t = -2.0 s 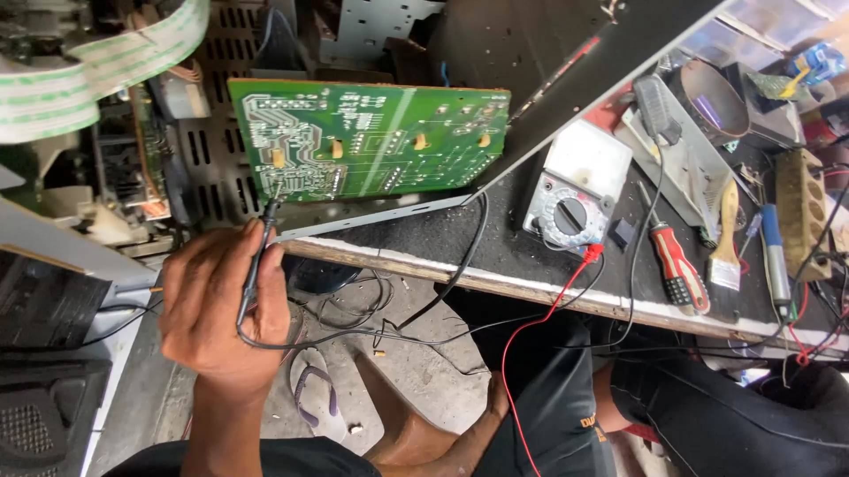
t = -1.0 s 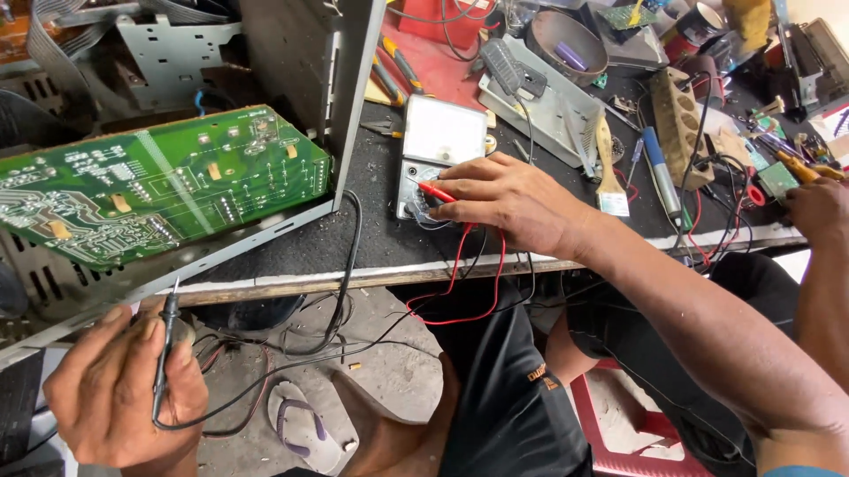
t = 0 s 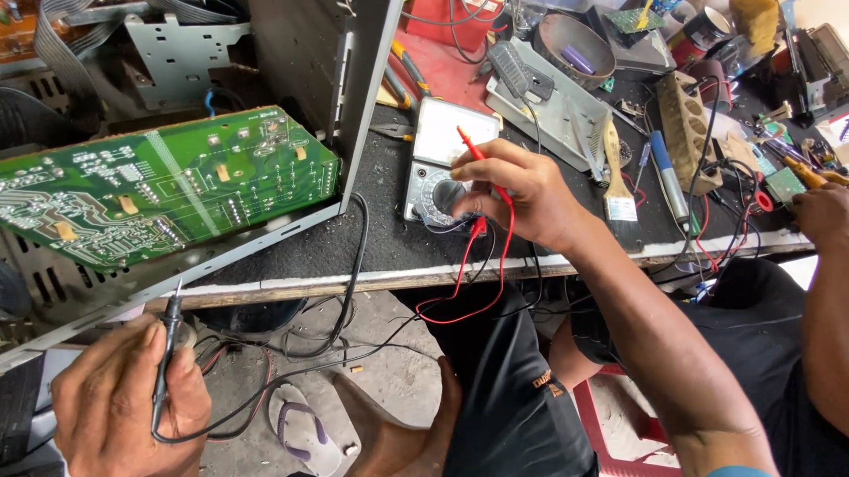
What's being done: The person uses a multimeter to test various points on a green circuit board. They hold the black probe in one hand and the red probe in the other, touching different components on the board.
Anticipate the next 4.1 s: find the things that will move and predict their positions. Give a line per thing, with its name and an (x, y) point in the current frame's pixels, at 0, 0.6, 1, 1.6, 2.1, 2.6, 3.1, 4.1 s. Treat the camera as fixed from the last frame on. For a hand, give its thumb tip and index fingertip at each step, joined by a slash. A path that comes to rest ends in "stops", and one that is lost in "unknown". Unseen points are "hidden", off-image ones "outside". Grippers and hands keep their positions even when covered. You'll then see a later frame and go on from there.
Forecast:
black multimeter probe: (166, 351) (226, 322) (258, 308) (288, 300) (276, 287) (209, 259) (215, 225) (208, 217)
red multimeter probe: (480, 159) (371, 292) (356, 254) (328, 264) (352, 218) (321, 217) (309, 206) (300, 196)
left hand: (179, 349)/(156, 329) (243, 317)/(232, 307) (279, 312)/(267, 301) (303, 300)/(296, 294) (285, 289)/(279, 280) (232, 266)/(205, 244) (240, 234)/(212, 209) (234, 229)/(210, 201)
right hand: (452, 212)/(457, 179) (360, 323)/(353, 283) (351, 267)/(346, 249) (338, 293)/(317, 264) (361, 250)/(361, 235) (337, 255)/(327, 236) (329, 246)/(322, 222) (318, 233)/(313, 212)

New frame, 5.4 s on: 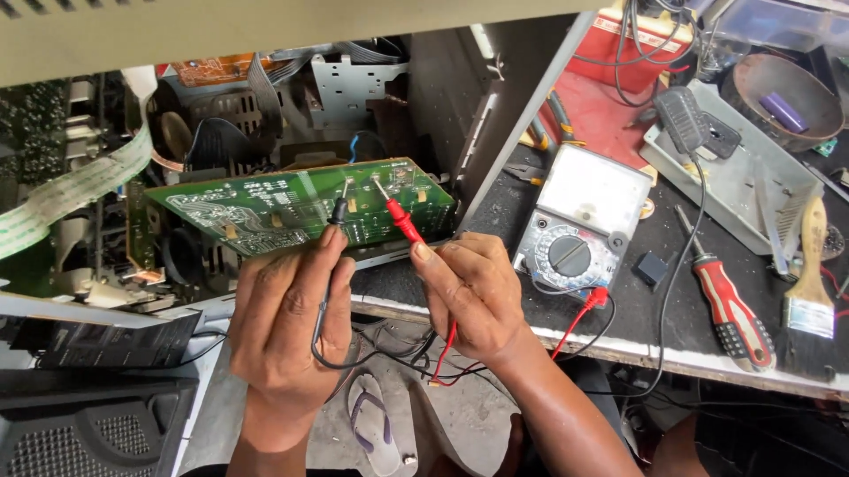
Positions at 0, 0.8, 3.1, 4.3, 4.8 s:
black multimeter probe: (332, 245) (330, 248) (354, 388) (370, 312) (369, 306)
red multimeter probe: (411, 235) (408, 233) (451, 276) (422, 304) (424, 300)
left hand: (346, 262)/(334, 237) (344, 266)/(332, 238) (346, 436)/(358, 406) (384, 316)/(387, 292) (387, 312)/(375, 288)
right hand: (425, 274)/(419, 252) (422, 272)/(417, 251) (448, 328)/(447, 293) (428, 341)/(425, 307) (438, 336)/(432, 307)

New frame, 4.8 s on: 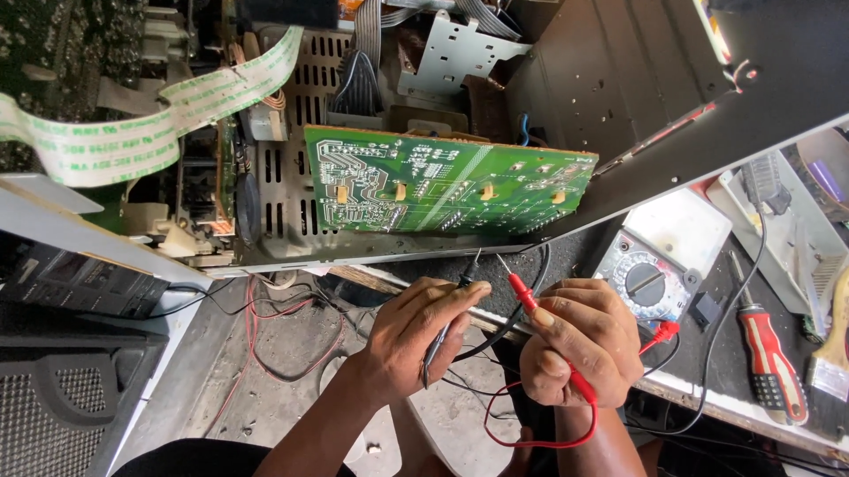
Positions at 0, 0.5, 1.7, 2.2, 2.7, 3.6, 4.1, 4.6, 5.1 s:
black multimeter probe: (455, 303) (448, 283) (433, 273) (430, 271) stops
red multimeter probe: (536, 311) (535, 312) (534, 309) (531, 311) (530, 309) (542, 288) (527, 292) (529, 293) (516, 300)
left hand: (467, 312)/(475, 287) (457, 304)/(466, 272) (441, 304)/(454, 277) (436, 298)/(454, 272) (432, 295)/(450, 272) (433, 295)/(456, 273) stops
right hand: (557, 355)/(539, 320) (556, 353)/(537, 318) (549, 357)/(536, 316) (548, 350)/(532, 315) (545, 349)/(529, 315) (541, 317)/(543, 307) (526, 327)/(527, 309) (530, 340)/(530, 313) (524, 344)/(518, 313)

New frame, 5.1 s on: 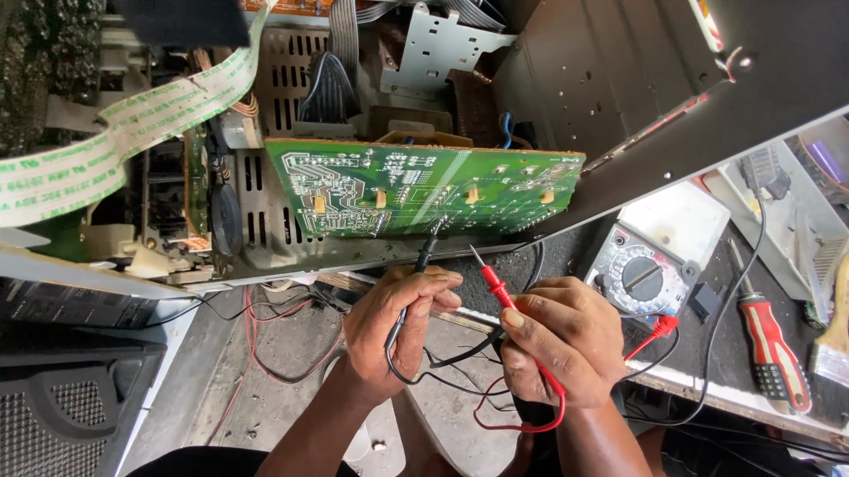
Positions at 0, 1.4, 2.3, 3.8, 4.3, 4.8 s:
red multimeter probe: (507, 303) (491, 271) stops
right hand: (516, 350)/(510, 318) (495, 311)/(500, 281) (483, 314)/(487, 281) stops

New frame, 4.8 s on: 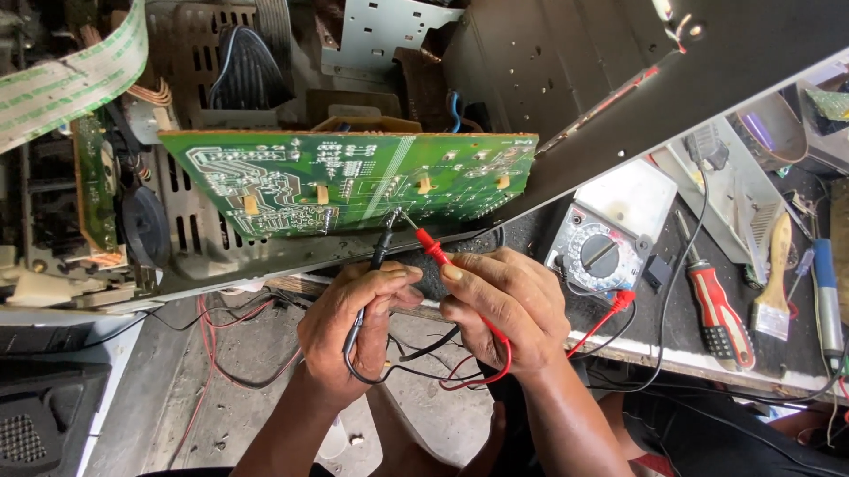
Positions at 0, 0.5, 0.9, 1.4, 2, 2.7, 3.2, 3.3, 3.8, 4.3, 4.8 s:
black multimeter probe: (374, 265) (371, 271) (371, 271) (366, 290) (354, 291) (360, 279) (364, 275) (364, 272) (361, 274) stops
red multimeter probe: (446, 261) (446, 260) (445, 260) (489, 299) (459, 322) (456, 318) (470, 301) (470, 299) (471, 296) (461, 287) (471, 282)
left hand: (377, 302)/(403, 280) (383, 295)/(404, 279) (383, 297)/(404, 277) (372, 316)/(399, 295) (355, 311)/(381, 294) (362, 293)/(390, 282) (364, 292)/(392, 282) (363, 292)/(390, 281) (360, 292)/(389, 283) stops
right hand: (448, 310)/(451, 275) (443, 309)/(442, 277) (443, 308)/(443, 274) (501, 355)/(495, 316) (468, 357)/(455, 327) (467, 357)/(455, 329) (476, 345)/(469, 308) (475, 343)/(470, 306) (480, 344)/(475, 305) (462, 346)/(463, 307) (475, 338)/(472, 292)

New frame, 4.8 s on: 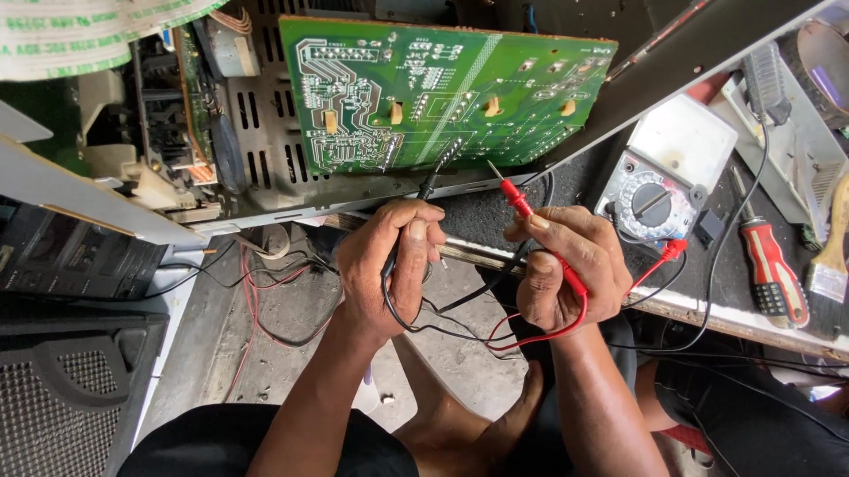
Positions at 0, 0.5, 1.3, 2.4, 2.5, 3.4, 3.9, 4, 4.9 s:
red multimeter probe: (527, 213) (520, 205) (501, 203) (496, 196) (495, 196) (517, 206) (580, 186) (580, 187) (513, 191)
right hand: (531, 265)/(526, 225) (515, 249)/(518, 220) (506, 244)/(499, 213) (501, 244)/(494, 209) (499, 243)/(492, 208) (524, 252)/(516, 217) (558, 246)/(575, 207) (551, 242)/(575, 208) (509, 246)/(508, 213)

